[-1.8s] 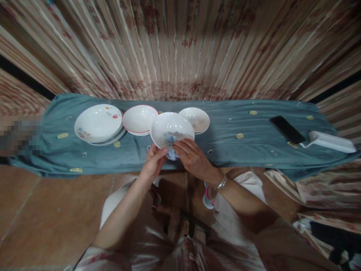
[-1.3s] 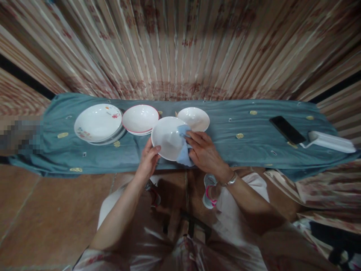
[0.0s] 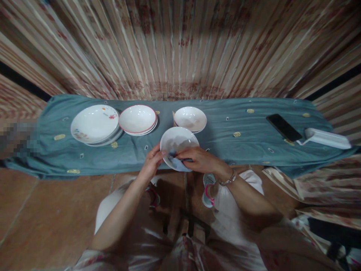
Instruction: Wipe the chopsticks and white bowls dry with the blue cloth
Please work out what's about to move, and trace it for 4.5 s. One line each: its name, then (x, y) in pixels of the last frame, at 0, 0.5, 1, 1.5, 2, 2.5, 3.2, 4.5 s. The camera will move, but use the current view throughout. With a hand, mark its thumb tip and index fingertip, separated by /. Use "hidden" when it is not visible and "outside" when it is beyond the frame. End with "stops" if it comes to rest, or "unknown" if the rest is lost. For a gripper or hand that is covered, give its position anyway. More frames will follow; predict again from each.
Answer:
white bowl with red flowers: (179, 148) (182, 149) (182, 148) (184, 145) (193, 142) (188, 156) (180, 153) (177, 153)
blue cloth: (177, 161) (182, 138) (170, 150) (184, 155) (214, 128) (204, 133) (199, 128) (178, 138)
left hand: (167, 151)/(169, 142) (170, 151)/(172, 142) (168, 149)/(172, 143) (164, 148)/(172, 140) (165, 141)/(167, 136) unknown
right hand: (183, 161)/(173, 165) (189, 143)/(182, 142) (171, 167)/(166, 151) (180, 159)/(177, 158) (206, 129)/(206, 135) (199, 138)/(196, 135) (196, 134)/(193, 129) (183, 144)/(175, 130)

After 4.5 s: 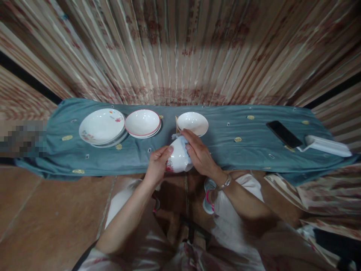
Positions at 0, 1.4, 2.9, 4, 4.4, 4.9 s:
white bowl with red flowers: (180, 155) (193, 155) (191, 165) (197, 161) (195, 167) (195, 165)
blue cloth: (182, 141) hidden (195, 150) (206, 147) (200, 151) (199, 150)
left hand: (176, 148)/(175, 154) (191, 160)/(190, 155) (201, 160)/(192, 164) (201, 162)/(194, 165) (202, 157)/(196, 163) (203, 156)/(195, 163)

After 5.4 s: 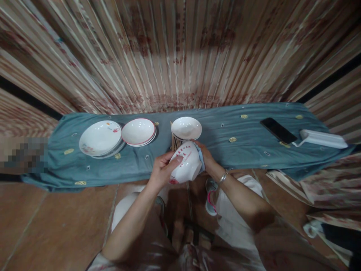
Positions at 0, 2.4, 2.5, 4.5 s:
white bowl with red flowers: (185, 163) (188, 169) (188, 171) (174, 151)
blue cloth: hidden hidden (195, 155) (188, 173)
left hand: (184, 158)/(182, 164) (189, 162)/(186, 166) (192, 165)/(187, 169) (170, 145)/(171, 141)

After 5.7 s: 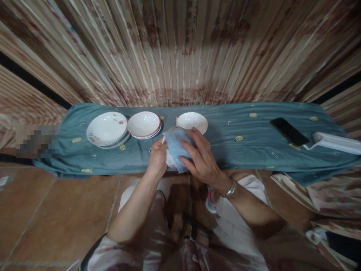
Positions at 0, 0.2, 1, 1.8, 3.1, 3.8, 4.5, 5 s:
white bowl with red flowers: (177, 148) (175, 149) (170, 143) (173, 142) (171, 143) (171, 143) (174, 142) (184, 152)
blue cloth: (179, 147) (179, 146) (181, 160) (179, 156) (180, 161) (183, 162) (180, 154) (190, 147)
left hand: (176, 140)/(175, 141) (174, 138)/(176, 138) (169, 134)/(171, 134) (172, 136)/(174, 137) (168, 133)/(170, 132) (169, 134)/(170, 134) (175, 137)/(176, 137) (189, 147)/(189, 148)
right hand: (182, 159)/(178, 142) (184, 157)/(178, 143) (187, 150)/(188, 153) (184, 156)/(178, 148) (186, 157)/(186, 162) (189, 154)/(189, 158) (187, 153)/(179, 145) (194, 136)/(186, 130)

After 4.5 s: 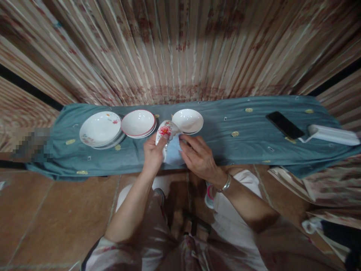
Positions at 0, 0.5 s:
white bowl with red flowers: (169, 140) (179, 150)
blue cloth: (175, 152) (185, 145)
left hand: (169, 135)/(171, 135) (184, 145)/(184, 145)
right hand: (182, 151)/(174, 143) (189, 133)/(181, 128)

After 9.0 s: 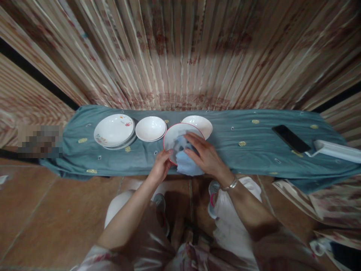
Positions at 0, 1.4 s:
blue cloth: (187, 157) (176, 149)
red-rimmed white bowl: (182, 140) (174, 142)
left hand: (174, 150)/(176, 150) (162, 144)/(164, 136)
right hand: (187, 149)/(183, 137) (181, 165)/(177, 156)

